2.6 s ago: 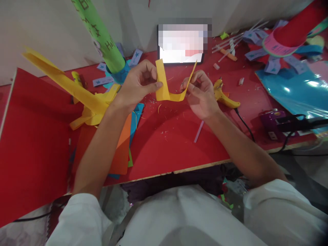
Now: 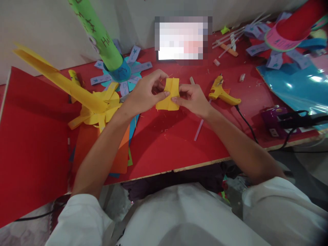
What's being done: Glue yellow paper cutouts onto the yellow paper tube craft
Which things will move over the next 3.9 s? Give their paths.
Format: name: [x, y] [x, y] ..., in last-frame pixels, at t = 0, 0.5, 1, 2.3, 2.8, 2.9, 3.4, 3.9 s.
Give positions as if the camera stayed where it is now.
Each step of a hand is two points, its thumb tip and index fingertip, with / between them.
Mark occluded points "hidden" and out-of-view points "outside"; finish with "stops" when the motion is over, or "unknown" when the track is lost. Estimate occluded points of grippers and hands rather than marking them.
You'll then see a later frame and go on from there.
yellow paper cutout: [169, 95] [169, 97] [169, 96] [171, 96] [171, 95] [171, 95] [171, 96] [173, 101]
left hand: [170, 94]/[168, 85] [170, 98]/[171, 83] [168, 97]/[171, 83] [170, 97]/[174, 81] [171, 96]/[174, 80] [171, 96]/[173, 80] [170, 97]/[173, 79] [171, 103]/[177, 78]
right hand: [169, 102]/[171, 99] [169, 101]/[171, 100] [169, 101]/[171, 100] [169, 100]/[175, 101] [170, 98]/[175, 102] [170, 97]/[175, 102] [169, 97]/[174, 100] [172, 92]/[175, 94]

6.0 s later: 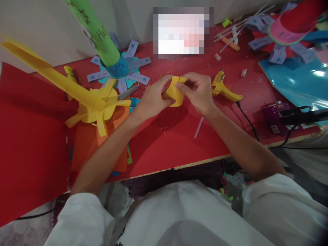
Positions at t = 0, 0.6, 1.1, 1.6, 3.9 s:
right hand: [173, 83]/[178, 87] [172, 84]/[178, 88] [171, 86]/[177, 88] [169, 90]/[175, 91] [169, 91]/[175, 94]

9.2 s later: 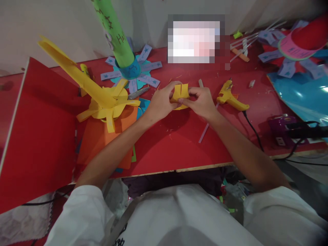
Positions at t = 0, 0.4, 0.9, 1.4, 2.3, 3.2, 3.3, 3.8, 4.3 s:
yellow paper cutout: [180, 95] [181, 94] [180, 94] [183, 93] [171, 95] [168, 99] stops
left hand: [180, 104]/[182, 88] [179, 104]/[184, 87] [178, 104]/[181, 87] [174, 98]/[179, 75] [129, 161]/[129, 140] [112, 152]/[115, 147] [111, 151]/[113, 147] [106, 150]/[106, 146] [104, 156]/[99, 145]

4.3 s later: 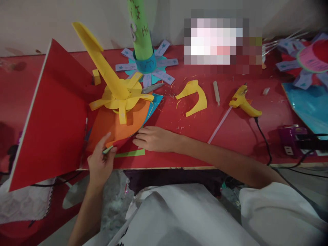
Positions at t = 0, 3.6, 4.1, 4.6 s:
red paper sheet: [128, 145] [233, 89] [209, 102] [188, 112]
stack of colored paper with orange top sheet: [117, 127] [134, 128] [142, 126] [142, 126]
left hand: [115, 145]/[109, 134] [157, 112]/[163, 107] unknown
right hand: [138, 142]/[137, 142] [258, 79]/[260, 81] [233, 88]/[233, 92] [216, 92]/[212, 96]

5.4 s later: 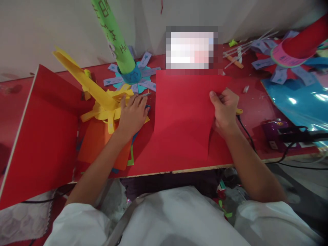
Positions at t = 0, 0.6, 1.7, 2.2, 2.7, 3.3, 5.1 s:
yellow paper tube craft: [99, 95] [99, 95] [99, 95] [99, 95] [99, 95] [99, 95] [108, 91]
red paper sheet: [184, 118] [182, 122] [178, 123] [162, 136] stops
scissors with red and yellow handles: [143, 96] [140, 98] [124, 66] [111, 69] [128, 66] [175, 88] [200, 93]
left hand: [147, 108]/[149, 97] [140, 102]/[141, 98] [128, 75]/[124, 70] [108, 61]/[114, 50] [112, 30]/[122, 34] [153, 105]/[157, 90] [130, 91]/[126, 86]
right hand: [209, 92]/[215, 102] [202, 96]/[204, 103] [198, 98]/[197, 98] [194, 101]/[197, 87] [177, 110]/[171, 108] [174, 104]/[185, 103] [197, 99]/[206, 101]

